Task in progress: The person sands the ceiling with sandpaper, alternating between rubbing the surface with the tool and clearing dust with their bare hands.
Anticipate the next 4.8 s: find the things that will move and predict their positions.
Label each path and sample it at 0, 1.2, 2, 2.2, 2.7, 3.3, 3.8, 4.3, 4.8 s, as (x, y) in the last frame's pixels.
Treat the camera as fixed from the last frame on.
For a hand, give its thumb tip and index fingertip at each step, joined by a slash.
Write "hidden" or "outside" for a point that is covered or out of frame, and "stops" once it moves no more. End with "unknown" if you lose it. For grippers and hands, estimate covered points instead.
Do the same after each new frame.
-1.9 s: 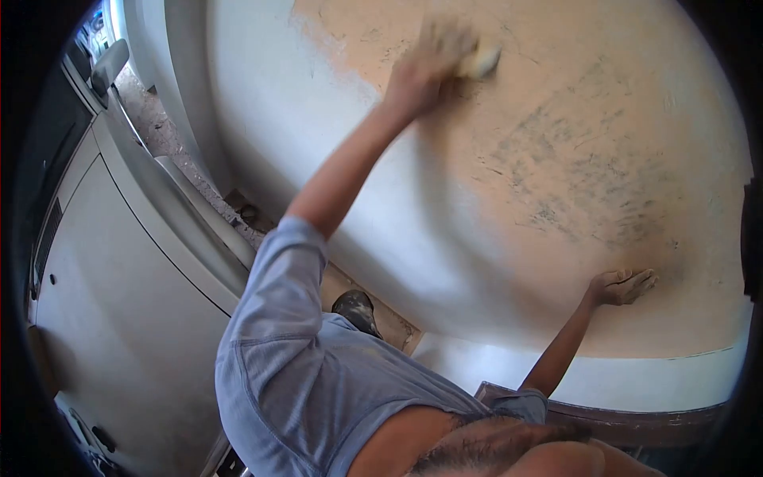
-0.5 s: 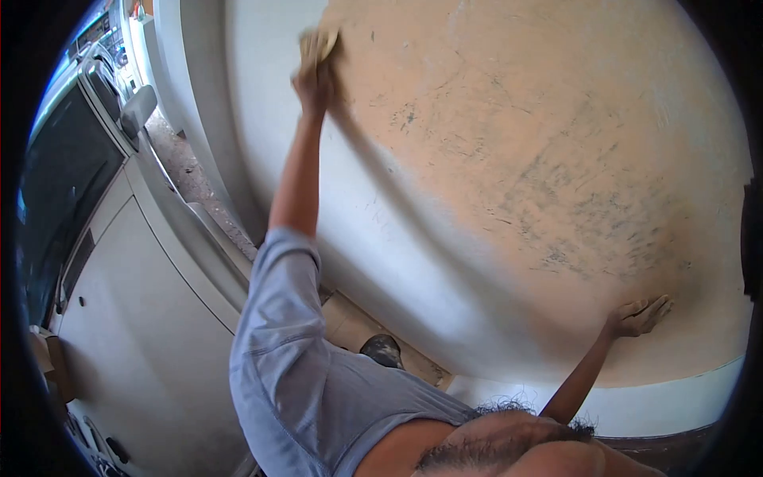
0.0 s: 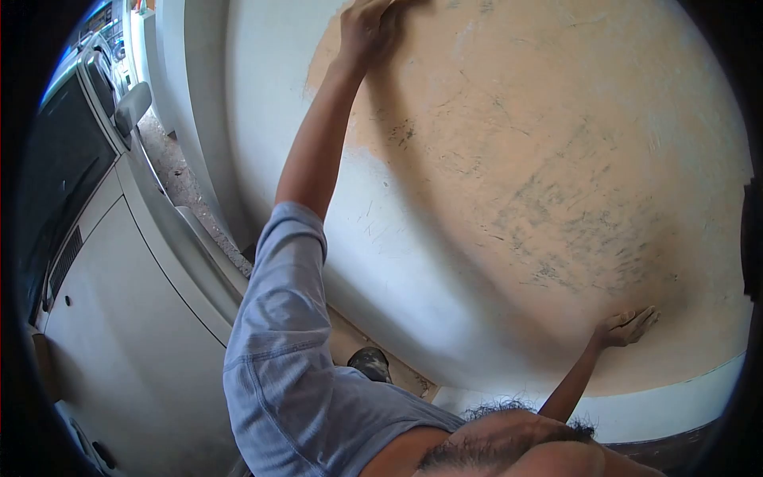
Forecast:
folded sandpaper sheet: hidden hidden (529, 201) (499, 258) (493, 267) (477, 243) (504, 134) (459, 96) (417, 66)
left hand: (391, 10)/outside (542, 9)/outside (513, 204)/(531, 189) (491, 251)/(504, 241) (492, 254)/(503, 242) (475, 229)/(484, 219) (489, 140)/(498, 119) (458, 63)/(468, 41) (401, 87)/(409, 67)

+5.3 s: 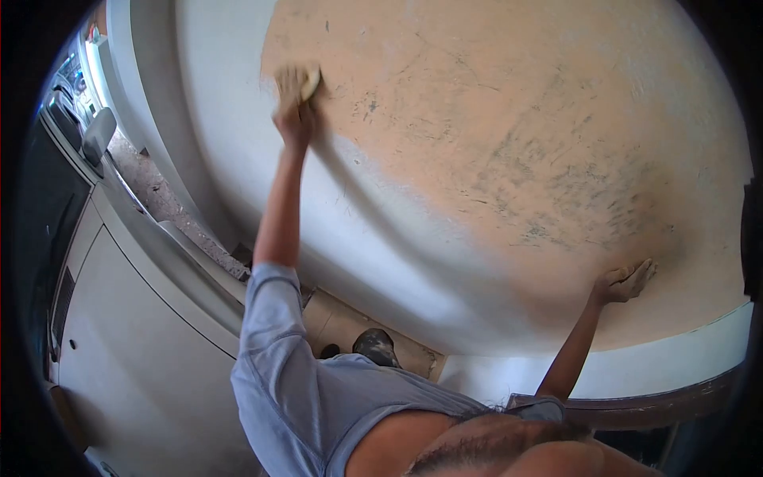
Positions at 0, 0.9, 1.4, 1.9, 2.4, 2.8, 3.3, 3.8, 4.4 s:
folded sandpaper sheet: (306, 81) outside (503, 52) (552, 153) (491, 267) (469, 284) (489, 331) (494, 338) (629, 237)
left hand: (298, 89)/(303, 72) outside (509, 2)/outside (532, 152)/(547, 134) (485, 267)/(491, 266) (467, 268)/(475, 272) (466, 33)/outside (514, 248)/(519, 237) (461, 154)/(467, 111)
right hand: (633, 268)/(651, 257) (633, 268)/(651, 260) (633, 268)/(651, 259) (634, 268)/(649, 259) (627, 274)/(639, 264) (511, 284)/(495, 266) (499, 331)/(497, 325) (511, 342)/(507, 329) (631, 231)/(645, 214)

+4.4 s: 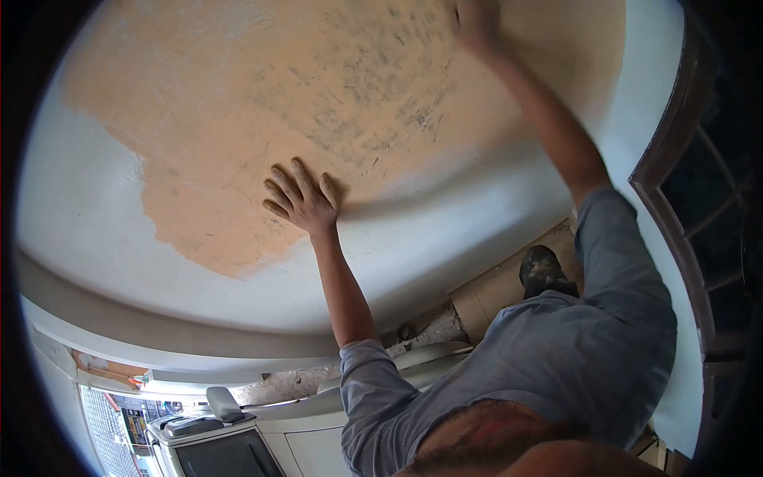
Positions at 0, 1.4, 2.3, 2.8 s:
folded sandpaper sheet: (454, 14) outside (495, 8) (496, 56)
left hand: (322, 173)/(289, 159) (329, 139)/(295, 124) (291, 144)/(257, 132) (282, 150)/(249, 140)
right hand: (448, 10)/outside outside (492, 24)/(475, 5) (489, 62)/(476, 40)

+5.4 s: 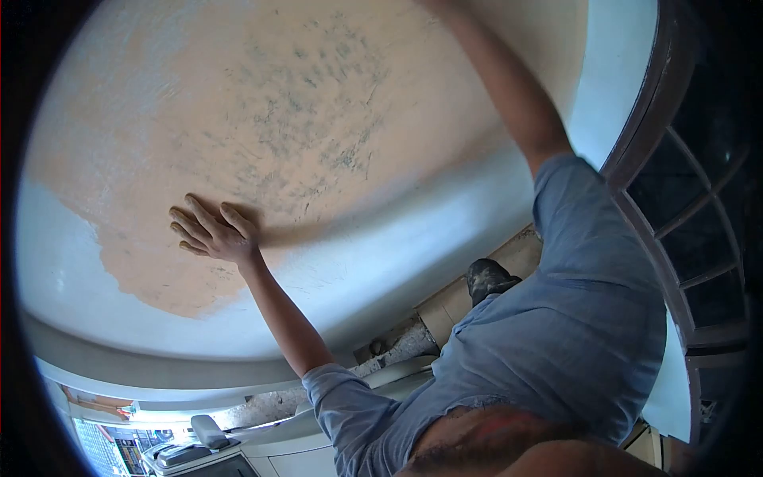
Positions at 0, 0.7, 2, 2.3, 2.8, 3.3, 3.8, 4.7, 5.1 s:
folded sandpaper sheet: hidden (407, 55) (384, 158) (365, 166) (333, 180) (301, 196) (302, 216) (170, 119) (295, 174)
right hand: outside (408, 69)/(391, 51) (375, 159)/(361, 151) unknown

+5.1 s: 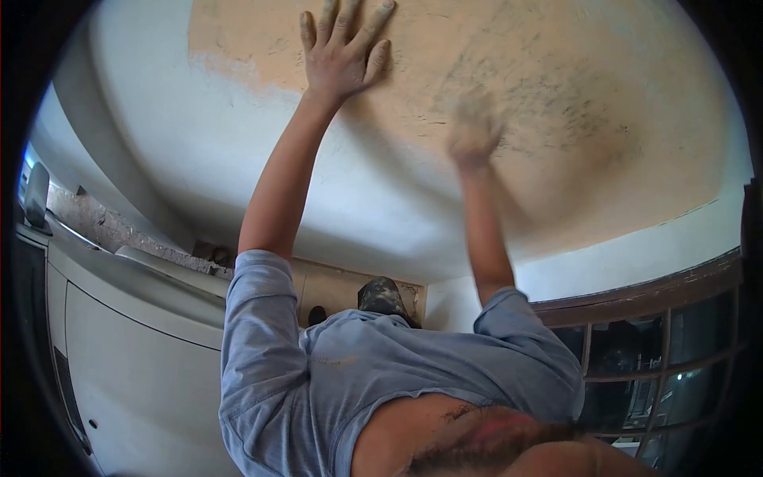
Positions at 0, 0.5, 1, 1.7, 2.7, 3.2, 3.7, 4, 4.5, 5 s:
folded sandpaper sheet: (475, 107) (483, 164) (523, 190) (572, 195) (617, 151) (589, 153) (558, 156) (537, 158) (601, 112) (618, 92)
right hand: (465, 117)/(467, 94) (470, 165)/(479, 146) (520, 176)/(537, 164) (569, 188)/(582, 179) (603, 146)/(612, 135) (631, 123)/(644, 110) (608, 112)/(621, 99) (528, 154)/(542, 136) (588, 102)/(606, 86) (587, 79)/(596, 65)

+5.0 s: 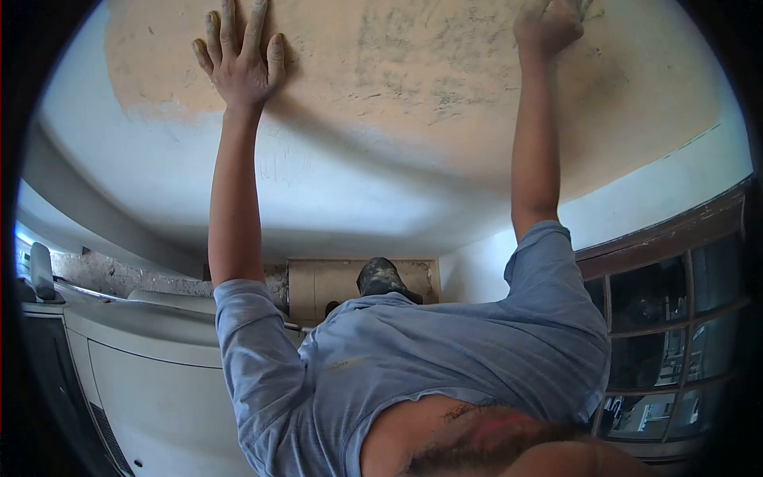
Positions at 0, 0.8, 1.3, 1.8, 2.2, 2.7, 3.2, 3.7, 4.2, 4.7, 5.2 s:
folded sandpaper sheet: (572, 7) (444, 53) (420, 7) outside (332, 124) (371, 123) (357, 36) (361, 75) outside hidden hidden
left hand: (280, 33)/outside (275, 30)/outside (276, 32)/outside (275, 36)/(263, 0) (275, 42)/(265, 1) (381, 138)/(383, 125) (326, 55)/(350, 26) (351, 72)/(361, 49) outside unknown
right hand: (529, 0)/outside (416, 61)/(428, 27) unknown

